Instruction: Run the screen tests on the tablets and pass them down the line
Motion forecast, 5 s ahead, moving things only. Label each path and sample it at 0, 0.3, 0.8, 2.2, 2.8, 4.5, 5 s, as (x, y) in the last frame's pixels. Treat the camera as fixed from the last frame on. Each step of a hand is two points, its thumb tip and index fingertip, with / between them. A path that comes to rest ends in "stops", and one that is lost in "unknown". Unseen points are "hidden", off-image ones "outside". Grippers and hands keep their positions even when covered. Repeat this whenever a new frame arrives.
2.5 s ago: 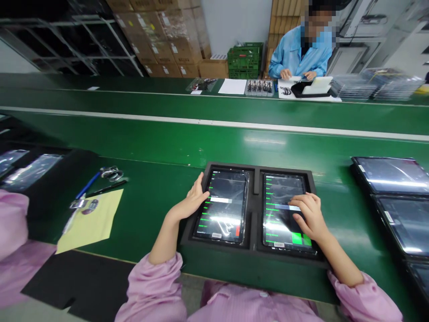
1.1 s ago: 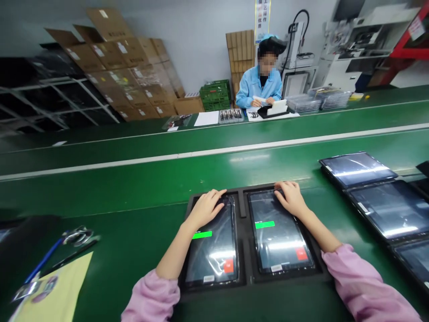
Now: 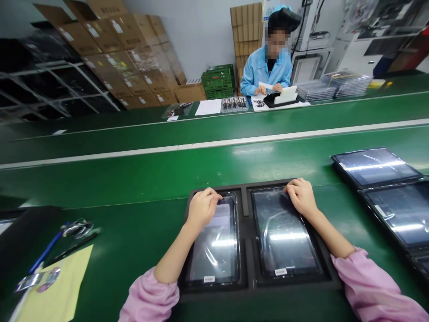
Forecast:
left hand: (217, 194)/(223, 200) (221, 196)/(223, 204) (218, 196)/(221, 196) (220, 194)/(218, 198) (216, 196)/(218, 196) (238, 221)/(240, 209) (227, 199)/(224, 195)
right hand: (287, 185)/(283, 195) (285, 188)/(280, 196) (282, 182)/(284, 189) (274, 192)/(281, 189) (279, 189)/(279, 188) unknown

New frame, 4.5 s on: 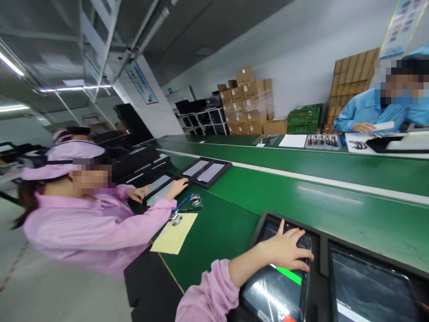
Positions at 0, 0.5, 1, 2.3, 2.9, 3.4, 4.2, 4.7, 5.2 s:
left hand: (311, 272)/(314, 259) (301, 238)/(297, 231) (301, 242)/(297, 234) (304, 252)/(308, 254) (285, 226)/(281, 228) (284, 223)/(282, 227) (249, 275)/(248, 242) (244, 269)/(242, 252) (274, 275)/(280, 251)

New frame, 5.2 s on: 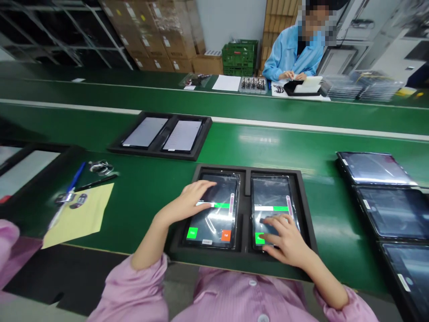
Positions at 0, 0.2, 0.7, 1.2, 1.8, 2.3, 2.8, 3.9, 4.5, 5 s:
black foam tray with two tablets: (164, 134) (164, 134) (164, 134) (164, 134) (164, 134) (194, 134) (197, 137) (195, 169) (232, 195) (234, 189)
left hand: (211, 201)/(215, 184) (237, 183)/(239, 181) (239, 183)/(239, 184) (233, 175)/(239, 176) (239, 186)/(239, 184) (205, 151)/(211, 151) (202, 159)/(200, 156) (223, 193)/(233, 191) (195, 161)/(198, 154) (198, 164)/(193, 150)
right hand: (265, 239)/(263, 236) (287, 194)/(281, 192) (297, 190)/(292, 185) stops

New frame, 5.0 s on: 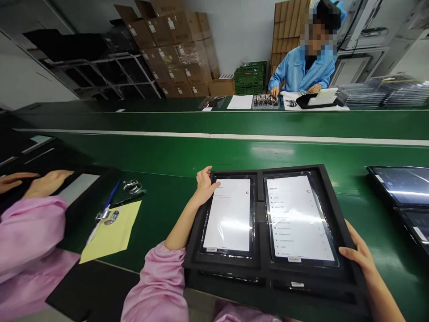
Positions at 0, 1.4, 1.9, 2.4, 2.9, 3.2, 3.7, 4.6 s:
left hand: (217, 182)/(212, 168) (230, 188)/(235, 177) (214, 186)/(221, 180) (223, 189)/(227, 181) (224, 190)/(227, 181) (220, 186)/(221, 174) (226, 200)/(234, 189) (215, 178)/(221, 176)
right hand: (338, 240)/(333, 215) (338, 240)/(332, 214) (338, 239)/(332, 215) (338, 240)/(331, 215) (338, 240)/(331, 216) (338, 240)/(332, 216) (338, 240)/(331, 215) (375, 233)/(360, 231)

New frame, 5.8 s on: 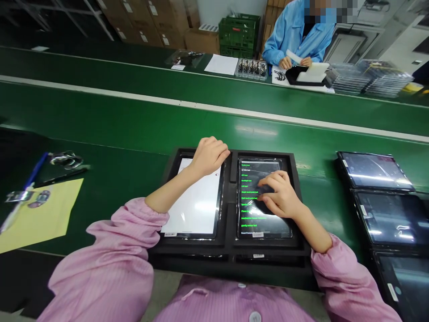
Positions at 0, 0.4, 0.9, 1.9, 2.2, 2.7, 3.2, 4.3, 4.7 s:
left hand: (228, 150)/(225, 158) (252, 168)/(250, 159) (246, 170)/(250, 159) (243, 168)/(248, 160) (243, 165)/(246, 159) (244, 164)/(244, 158) (241, 160)/(240, 157) (232, 142)/(235, 146) (226, 164)/(222, 159)
right hand: (262, 196)/(260, 203) (288, 177)/(272, 188) (263, 192)/(256, 196) (276, 162)/(275, 168) (274, 163)/(272, 170) (271, 153)/(275, 160) (271, 142)/(274, 161) (289, 190)/(281, 181) (289, 190)/(282, 182)

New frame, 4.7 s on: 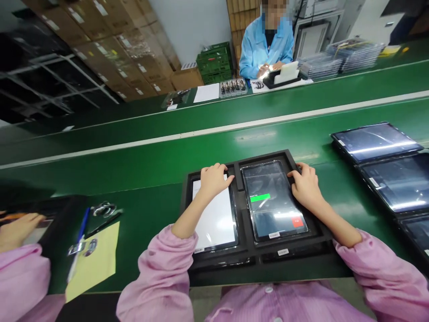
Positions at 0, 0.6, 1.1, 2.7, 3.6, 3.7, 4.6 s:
row of three dark tablets: (395, 182) (395, 182) (395, 182) outside (407, 146) stops
right hand: (294, 183)/(287, 177) (296, 183)/(287, 176) (296, 182)/(286, 172) (408, 175)/(397, 173) (282, 176)/(274, 175) (287, 173)/(279, 174) (287, 175)/(280, 178)

